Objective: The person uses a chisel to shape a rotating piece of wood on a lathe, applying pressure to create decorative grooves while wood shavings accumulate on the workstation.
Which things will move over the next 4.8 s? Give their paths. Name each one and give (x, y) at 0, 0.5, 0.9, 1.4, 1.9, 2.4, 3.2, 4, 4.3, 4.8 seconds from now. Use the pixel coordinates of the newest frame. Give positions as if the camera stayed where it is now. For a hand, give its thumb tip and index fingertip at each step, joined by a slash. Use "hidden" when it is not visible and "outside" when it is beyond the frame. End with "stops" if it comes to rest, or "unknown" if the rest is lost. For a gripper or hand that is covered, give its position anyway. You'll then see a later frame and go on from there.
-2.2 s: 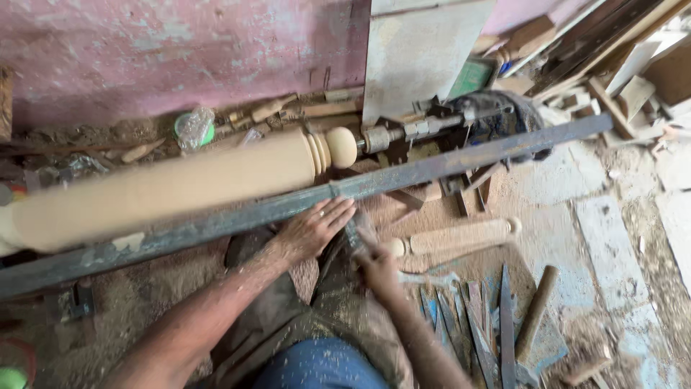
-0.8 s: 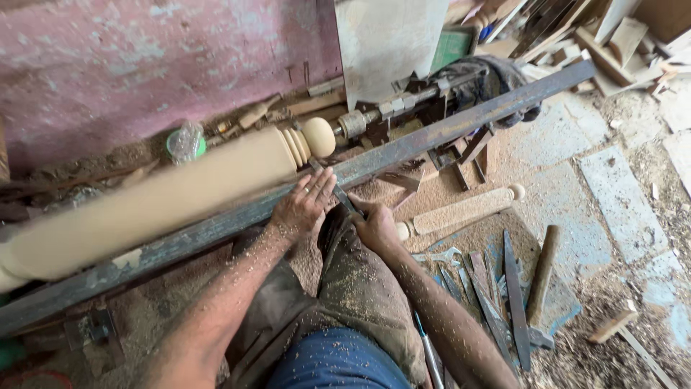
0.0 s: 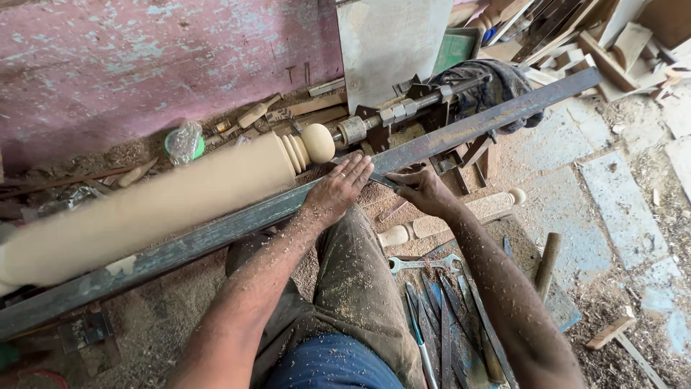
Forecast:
flat dark steel chisel: (380, 180) (377, 179) (374, 185) (368, 194) (365, 198) (364, 199) (359, 205) (376, 218) (341, 220) (324, 223)
left hand: (348, 181)/(371, 162) (348, 180)/(367, 162) (352, 184)/(364, 165) (346, 188)/(361, 170) (344, 190)/(358, 170) (345, 191)/(353, 174) (344, 196)/(355, 181) (308, 178)/(292, 149) (307, 156)/(315, 144) (316, 217)/(335, 195)
right hand: (396, 191)/(384, 175) (396, 192)/(388, 181) (391, 199)/(382, 188) (383, 210)/(378, 199) (373, 211)/(371, 193) (374, 217)/(372, 202) (369, 225)/(368, 203) (387, 253)/(390, 231) (350, 254)/(354, 230) (319, 244)/(330, 216)

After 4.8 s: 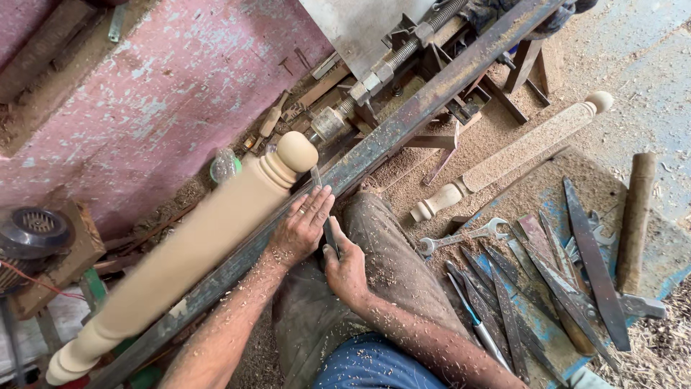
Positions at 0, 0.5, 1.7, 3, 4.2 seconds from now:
flat dark steel chisel: (327, 225) (336, 222) (369, 181) (369, 153) (370, 170)
left hand: (320, 219)/(330, 194) (324, 216)/(336, 190) (344, 192)/(356, 161) (354, 185)/(358, 142) (355, 185)/(355, 157)
right hand: (328, 248)/(332, 216) (335, 244)/(341, 213) (383, 192)/(368, 181) (386, 164)/(374, 152) (379, 181)/(372, 167)

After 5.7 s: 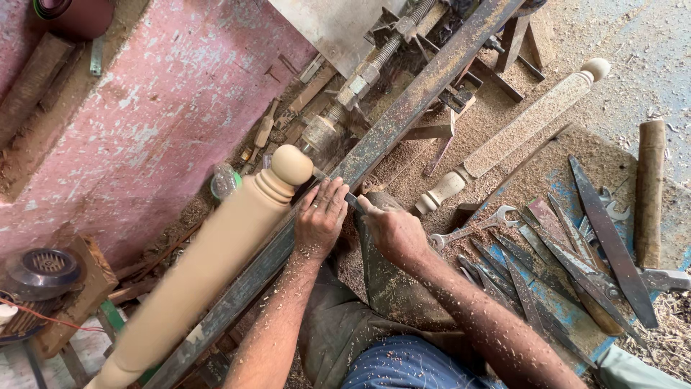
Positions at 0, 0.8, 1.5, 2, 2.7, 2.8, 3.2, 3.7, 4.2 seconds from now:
flat dark steel chisel: (352, 200) (348, 211) (343, 214) (375, 175) (368, 166) (368, 169) (366, 168) (367, 171) (375, 171)
left hand: (345, 201)/(344, 183) (340, 208)/(342, 192) (338, 213)/(340, 197) (363, 194)/(359, 167) (357, 184)/(350, 164) stops
right hand: (367, 218)/(363, 197) (358, 231)/(357, 208) (350, 240)/(352, 224) (397, 182)/(382, 170) (389, 172)/(379, 166) (388, 171)/(378, 165) (387, 176)/(379, 166) (386, 178)/(378, 165) (393, 179)/(387, 168)

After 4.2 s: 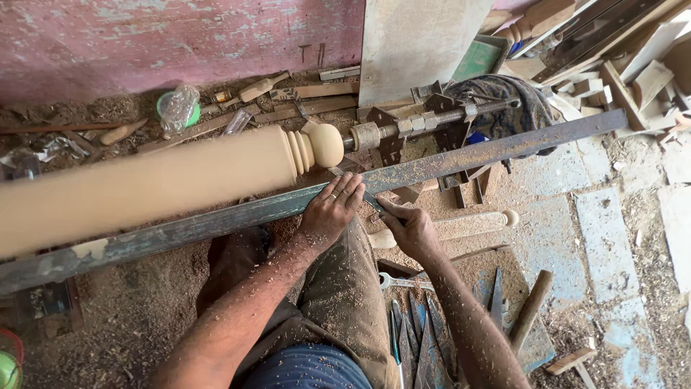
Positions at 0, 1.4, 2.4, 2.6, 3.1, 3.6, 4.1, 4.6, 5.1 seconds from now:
flat dark steel chisel: (371, 201) (368, 212) (344, 211) (343, 211) (336, 203) (328, 200) (329, 200) (322, 227) (447, 310)
left hand: (350, 198)/(360, 183) (352, 204)/(356, 190) (328, 221)/(338, 203) (322, 230)/(336, 214) (304, 217)/(321, 196) (306, 211)/(320, 187) (310, 210)/(328, 187) (315, 247)/(336, 224) (273, 304)/(271, 294)
right hand: (383, 217)/(381, 205) (363, 232)/(368, 215) (318, 238)/(334, 215) (319, 243)/(330, 220) (328, 239)/(335, 217) (325, 230)/(331, 211) (341, 226)/(342, 208) (329, 263)/(322, 258) (478, 359)/(477, 349)

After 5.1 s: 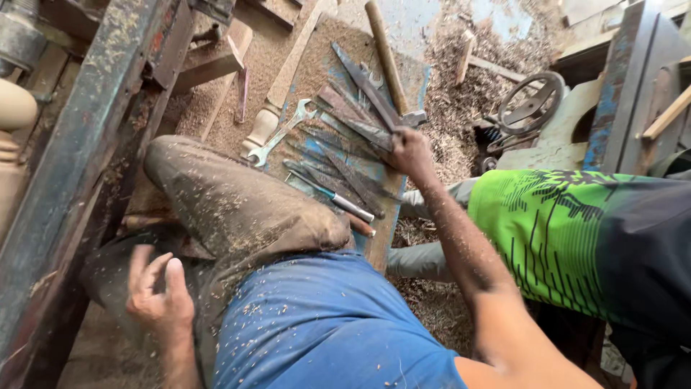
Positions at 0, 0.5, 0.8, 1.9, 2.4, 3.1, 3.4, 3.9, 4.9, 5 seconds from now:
flat dark steel chisel: (369, 132) (391, 146) stops
silver-handled chisel with blue band: (333, 197) (370, 210) (378, 215) (115, 171) (125, 161) (148, 133) (145, 121) (150, 112) (145, 96) (144, 93)
left hand: (175, 262)/(165, 258) (229, 246)/(218, 231) (239, 244)/(233, 230) (118, 171)/(107, 137) (123, 163)/(117, 131) (153, 137)/(135, 108) (145, 133)/(135, 101) (146, 128)/(137, 95) (147, 118)/(132, 83) (148, 116)/(131, 80)
right hand: (395, 137)/(390, 131) (383, 223)/(384, 214) (394, 237)/(398, 228) (130, 192)/(122, 164) (148, 186)/(139, 158) (180, 154)/(168, 130) (184, 144)/(166, 121) (190, 131)/(173, 112) (191, 109)/(171, 101) (193, 105)/(170, 95)

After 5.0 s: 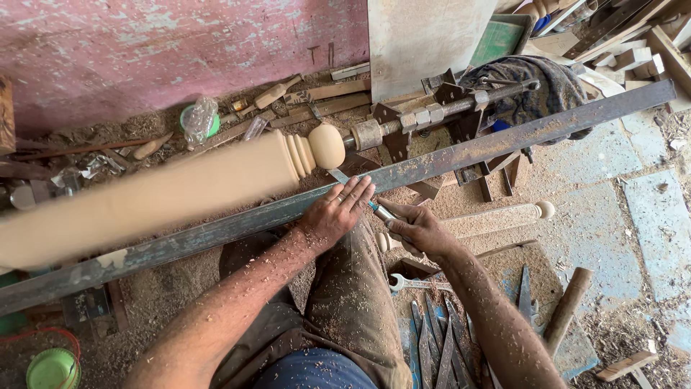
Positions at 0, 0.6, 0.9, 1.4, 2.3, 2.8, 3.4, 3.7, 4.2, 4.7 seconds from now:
silver-handled chisel with blue band: (374, 205) (367, 218) (329, 230) (326, 226) (336, 223) (362, 219) (364, 213) (378, 198) (380, 182) (380, 179)
left hand: (357, 206)/(371, 184) (350, 205)/(358, 194) (326, 217)/(347, 204) (324, 216)/(344, 198) (327, 211)/(348, 193) (335, 208)/(361, 188) (339, 208)/(366, 186) (347, 203)/(371, 175) (354, 199)/(373, 162) (355, 200)/(374, 161)
right hand: (389, 224)/(380, 202) (374, 236)/(379, 209) (323, 255)/(339, 226) (316, 243)/(328, 218) (331, 243)/(344, 216) (361, 230)/(372, 200) (371, 236)/(369, 208) (383, 219)/(377, 194) (398, 204)/(379, 177) (401, 203)/(382, 174)

